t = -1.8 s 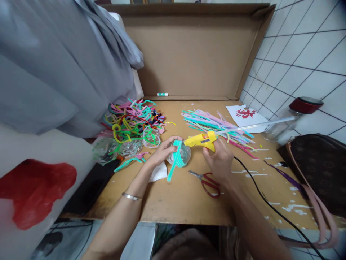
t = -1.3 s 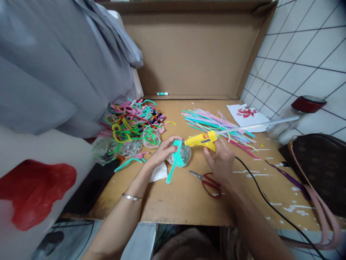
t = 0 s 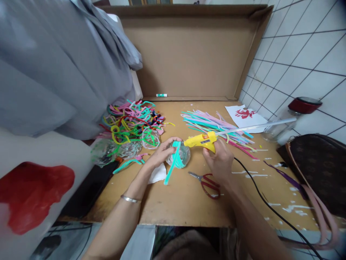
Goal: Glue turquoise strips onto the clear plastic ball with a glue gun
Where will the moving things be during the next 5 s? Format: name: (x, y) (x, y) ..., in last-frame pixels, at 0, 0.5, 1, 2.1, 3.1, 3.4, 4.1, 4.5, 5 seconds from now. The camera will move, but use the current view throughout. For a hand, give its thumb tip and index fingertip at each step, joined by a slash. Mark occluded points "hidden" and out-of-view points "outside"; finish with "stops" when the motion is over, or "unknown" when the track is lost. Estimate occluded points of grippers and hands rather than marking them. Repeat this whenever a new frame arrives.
turquoise pipe cleaner strip: (174, 165) (172, 164) (175, 164) (179, 149) (196, 157) (185, 165) (204, 162) stops
right hand: (208, 147)/(207, 145) (208, 147)/(207, 143) (206, 147)/(206, 143) (205, 147)/(207, 147) (185, 151)/(184, 141) (190, 149)/(183, 148) (192, 152)/(184, 149) (192, 151)/(186, 151) (191, 153)/(184, 153)

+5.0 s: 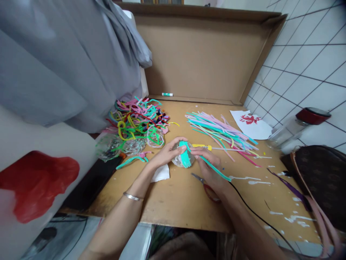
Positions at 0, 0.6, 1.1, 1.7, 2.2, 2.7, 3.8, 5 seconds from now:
left hand: (187, 148)/(188, 141) (187, 148)/(187, 141) (187, 148)/(187, 140) (187, 147)/(187, 142) (186, 147)/(188, 142) (187, 147)/(188, 146) (186, 147)/(187, 141) (191, 163)/(189, 144)

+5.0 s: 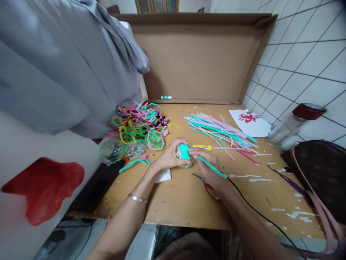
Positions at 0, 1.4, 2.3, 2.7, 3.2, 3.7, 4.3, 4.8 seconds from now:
yellow hot glue gun: (203, 147) (203, 147) (203, 147) (203, 147) (203, 149) (205, 147) (209, 142) (208, 142)
clear plastic ball with turquoise strips: (184, 154) (184, 155) (184, 155) (184, 155) (181, 152) (177, 148) (181, 153) (182, 154)
turquoise pipe cleaner strip: (208, 163) (192, 175) (194, 172) (196, 174) (178, 151) (170, 145) (180, 146) (183, 151)
left hand: (190, 163)/(188, 145) (187, 161)/(188, 145) (187, 162)/(187, 145) (187, 161)/(188, 146) (183, 153)/(179, 141) (178, 148)/(173, 137) (185, 152)/(181, 142) (185, 154)/(182, 143)
right hand: (196, 155)/(189, 155) (191, 158)/(183, 152) (192, 156)/(184, 154) (193, 156)/(186, 152) (201, 151)/(211, 152) (205, 151)/(213, 150) (208, 148)/(214, 146) (208, 148)/(212, 145)

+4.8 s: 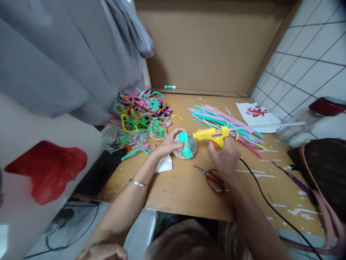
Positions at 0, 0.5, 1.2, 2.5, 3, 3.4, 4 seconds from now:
right hand: (212, 141)/(217, 138) (213, 142)/(216, 140) (213, 144)/(215, 142) (216, 143)/(217, 142) (217, 144)/(217, 141) (217, 144)/(217, 144) (217, 144)/(218, 146)

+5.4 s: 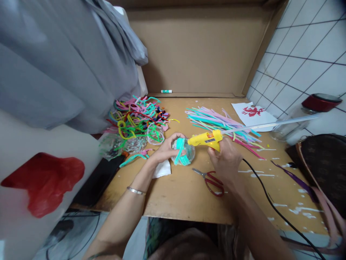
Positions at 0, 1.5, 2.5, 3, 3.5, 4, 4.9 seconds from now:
yellow hot glue gun: (208, 139) (208, 138) (209, 137) (217, 132) (211, 139) (210, 142) hidden
turquoise pipe cleaner strip: (181, 151) (180, 151) (180, 150) (181, 149) (182, 150) (184, 150) (190, 152)
right hand: (215, 146)/(215, 148) (214, 146)/(214, 146) (207, 144)/(212, 142) (216, 140)/(217, 141) (214, 147)/(215, 140) (214, 148)/(217, 148) (187, 150)/(184, 142)

